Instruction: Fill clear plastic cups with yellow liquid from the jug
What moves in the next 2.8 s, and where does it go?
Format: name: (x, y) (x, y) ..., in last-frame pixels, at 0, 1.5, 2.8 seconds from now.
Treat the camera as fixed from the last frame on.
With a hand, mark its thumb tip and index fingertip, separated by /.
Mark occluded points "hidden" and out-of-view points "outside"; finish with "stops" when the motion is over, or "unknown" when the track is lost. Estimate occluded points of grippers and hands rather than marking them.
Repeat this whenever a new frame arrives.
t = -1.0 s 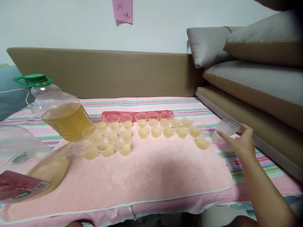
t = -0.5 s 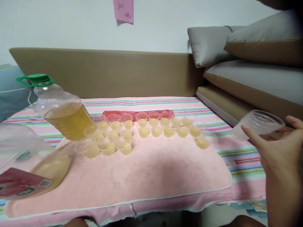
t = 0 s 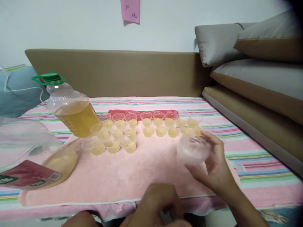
stack of clear plastic cups: (193, 150) (163, 166) (212, 134)
left hand: (184, 212)/(171, 199) (161, 178)/(159, 158) (152, 171)/(141, 147)
right hand: (186, 162)/(203, 133) (172, 171)/(170, 159) (203, 145)/(235, 131)

